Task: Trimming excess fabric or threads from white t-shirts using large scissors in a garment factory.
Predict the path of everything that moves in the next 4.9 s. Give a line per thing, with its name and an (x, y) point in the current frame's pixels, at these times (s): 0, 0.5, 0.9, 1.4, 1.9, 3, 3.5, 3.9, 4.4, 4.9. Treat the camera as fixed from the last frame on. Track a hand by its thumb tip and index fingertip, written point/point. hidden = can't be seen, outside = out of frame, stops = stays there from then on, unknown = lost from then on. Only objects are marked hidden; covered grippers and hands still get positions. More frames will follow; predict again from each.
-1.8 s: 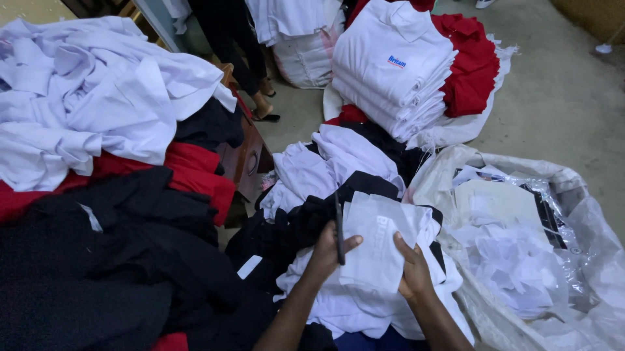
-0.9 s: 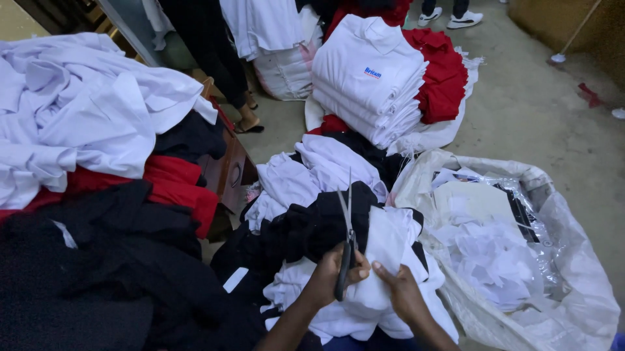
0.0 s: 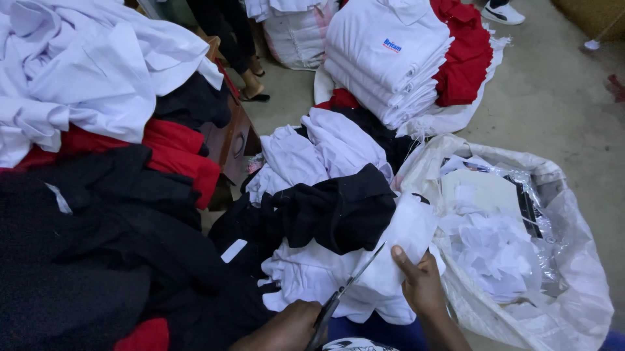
large black-handled scissors: (342, 291) (343, 292) (349, 283) (348, 262) (322, 272) (355, 211) (350, 293) (356, 292) (368, 270) (344, 270)
white embroidery backing sheet: (402, 244) (395, 246) (386, 261) (373, 253) (372, 253) (410, 230) (411, 225) (413, 230) (399, 243) (398, 266)
left hand: (328, 335)/(321, 328) (332, 331)/(328, 322) (342, 325)/(347, 316) (335, 300)/(328, 295) (289, 289)/(295, 285) (374, 253)/(377, 236) (345, 323)/(339, 325) (356, 319)/(352, 315) (355, 313)/(348, 303) (308, 289)/(308, 271)
right hand: (393, 247)/(388, 261) (383, 263)/(375, 262) (372, 277)/(369, 266) (362, 275)/(364, 252) (361, 230)/(352, 237) (406, 245)/(404, 228) (420, 226)/(412, 223) (418, 238)/(407, 233) (400, 255)/(389, 247) (415, 251)/(412, 236)

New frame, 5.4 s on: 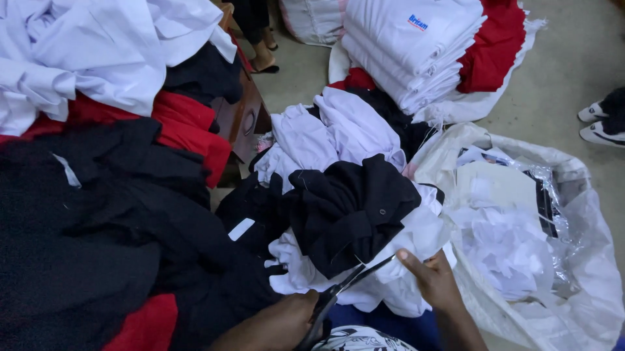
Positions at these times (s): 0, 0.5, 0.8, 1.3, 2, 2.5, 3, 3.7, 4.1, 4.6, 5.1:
large black-handled scissors: (341, 288) (355, 278) (357, 276) (337, 265) (334, 282) (320, 226) (293, 150) (221, 182) (284, 170) (364, 213) (389, 232)
black polo shirt: (350, 210) (349, 213) (349, 212) (352, 208) (345, 211) (353, 208) (332, 191) (251, 210) stops
white embroidery backing sheet: (410, 249) (405, 261) (398, 266) (385, 279) (357, 292) (358, 304) (417, 283) (490, 245) (491, 227) hidden hidden
white polo shirt with logo: (356, 288) (356, 288) (356, 288) (356, 288) (356, 288) (356, 288) (356, 288) (356, 288) (356, 288) (412, 188) (366, 219)
left hand: (316, 324)/(314, 316) (324, 310)/(321, 309) (329, 308)/(327, 302) (301, 282)/(306, 278) (304, 330)/(306, 320) (327, 258)/(309, 252) (264, 167)/(268, 155) (237, 182)/(236, 178) (288, 198)/(278, 199) (379, 236)/(370, 225) (395, 297)/(398, 278)
right hand: (399, 251)/(400, 227) (390, 271)/(400, 278) (380, 279)/(377, 274) (384, 267)/(385, 258) (350, 281)/(351, 271) (362, 290)/(358, 288) (421, 268)/(430, 263) (493, 242)/(501, 237) (460, 214)/(471, 220) (364, 268)/(363, 255) (366, 270)/(364, 266)

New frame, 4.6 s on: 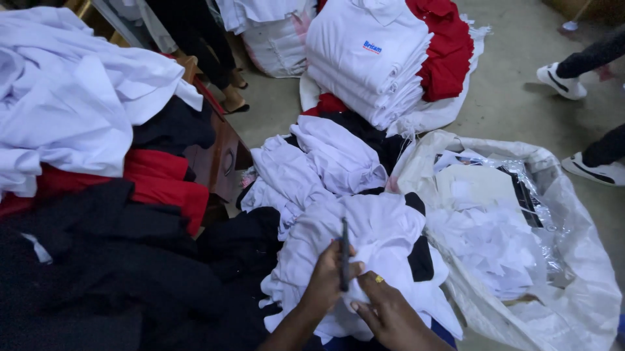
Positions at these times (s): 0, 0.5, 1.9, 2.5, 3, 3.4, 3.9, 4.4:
large black-handled scissors: (345, 244) (368, 264) (315, 237) (339, 227) (311, 216) (319, 211) (336, 334) (352, 308)
white polo shirt with logo: (352, 244) (348, 249) (347, 239) (340, 239) (338, 239) (339, 243) (334, 243) (329, 245)
white embroidery backing sheet: hidden hidden (368, 239) (364, 250) (358, 249) (356, 259) (392, 226) (392, 242)
left hand: (363, 265)/(353, 254) (383, 332)/(385, 310) (347, 250)/(326, 226) (358, 257)/(345, 251) (341, 243)/(334, 233) (337, 237)/(340, 240) outside outside
right hand: (352, 302)/(350, 289) (364, 296)/(362, 292) (392, 190)/(385, 194) (374, 235)/(365, 249) (365, 228)/(366, 240) (349, 252)/(343, 244) (393, 208)/(388, 197) (394, 225)/(390, 214)

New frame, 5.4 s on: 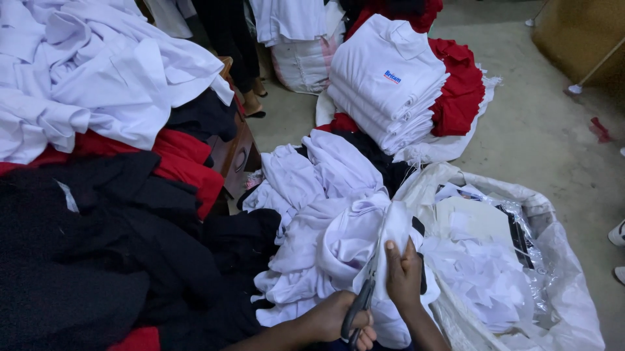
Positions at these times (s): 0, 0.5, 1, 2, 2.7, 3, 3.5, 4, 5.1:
large black-handled scissors: (370, 278) (366, 290) (368, 267) (410, 196) (284, 185) (322, 231) (330, 215) (328, 226) (352, 262)
white polo shirt with logo: (337, 244) (334, 244) (336, 241) (349, 248) (338, 221) (336, 239) (353, 239) (350, 237) (340, 234)
white embroidery backing sheet: (394, 239) (392, 243) (388, 246) (378, 265) (363, 205) (363, 224) (371, 231) (379, 225) (393, 240)
left hand: (372, 319)/(373, 327) (365, 336)/(366, 341) (367, 316)/(378, 324) (402, 231)/(395, 202) (334, 205)/(318, 202) (357, 254)/(340, 268) (349, 250)/(342, 241) (336, 250)/(338, 253) (342, 298)/(334, 295)
right hand: (390, 241)/(386, 245) (392, 241)/(387, 227) (387, 260)/(386, 237) (361, 292)/(366, 298) (396, 167)/(397, 175) (377, 191)/(378, 186) (347, 265)/(352, 239) (366, 237)/(377, 252) (377, 243)/(372, 253)

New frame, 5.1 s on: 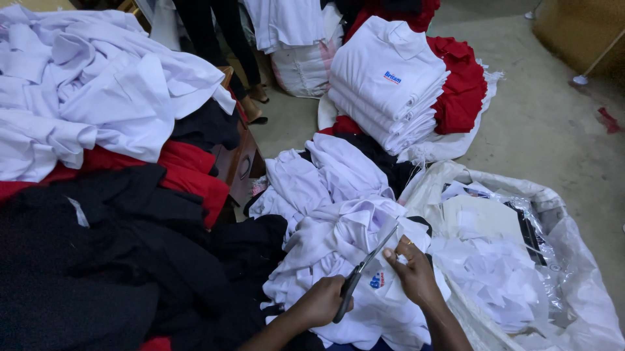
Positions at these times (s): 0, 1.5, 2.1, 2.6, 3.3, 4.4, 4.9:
large black-handled scissors: (360, 267) (335, 282) (357, 276) (350, 269) (353, 281) (234, 176) (236, 221)
white polo shirt with logo: (347, 239) (347, 236) (349, 233) (354, 227) (344, 234) (259, 199) (267, 216)
white embroidery backing sheet: (400, 244) (405, 273) (399, 281) (391, 285) (374, 288) (408, 293) (415, 300)
left hand: (351, 303)/(343, 301) (311, 311)/(305, 310) (328, 295)/(324, 296) (319, 287)/(319, 275) (332, 311)/(330, 324) (213, 199)/(207, 183) (236, 217)/(228, 225)
right hand: (385, 248)/(380, 258) (395, 266)/(410, 285) (386, 277)/(383, 276) (401, 283)/(393, 270) (359, 292)/(358, 289) (409, 277)/(407, 277) (428, 261)/(427, 253)

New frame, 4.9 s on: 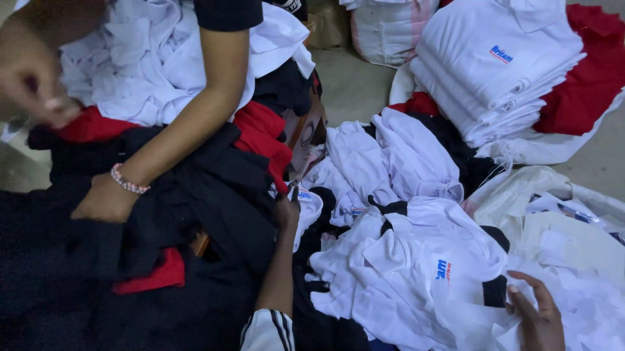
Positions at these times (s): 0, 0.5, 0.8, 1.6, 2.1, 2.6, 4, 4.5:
large black-handled scissors: (295, 189) (327, 126) (347, 131) (412, 226) (431, 241) (437, 245) (383, 218) (403, 217)
white polo shirt with logo: (327, 190) (343, 169) (360, 172) (352, 183) stops
white embroidery backing sheet: (483, 322) (492, 313) (509, 307) hidden hidden hidden hidden hidden
white polo shirt with logo: (415, 268) (415, 268) (415, 268) (415, 268) (428, 271) (437, 276) (422, 254) (424, 267)
left hand: (296, 185)/(287, 191) (323, 135)/(314, 136) (344, 141)/(333, 143) (409, 257)/(394, 249) (442, 283)/(430, 265) (438, 285)/(437, 268) (415, 247)/(399, 236) (426, 261)/(412, 249)
right hand: (511, 286)/(510, 275) (495, 282)/(507, 297) (519, 287)/(536, 304) (447, 287)/(449, 277) (482, 277)/(489, 270) (503, 288)/(484, 279) (465, 274)/(485, 269) (475, 280)/(491, 272)

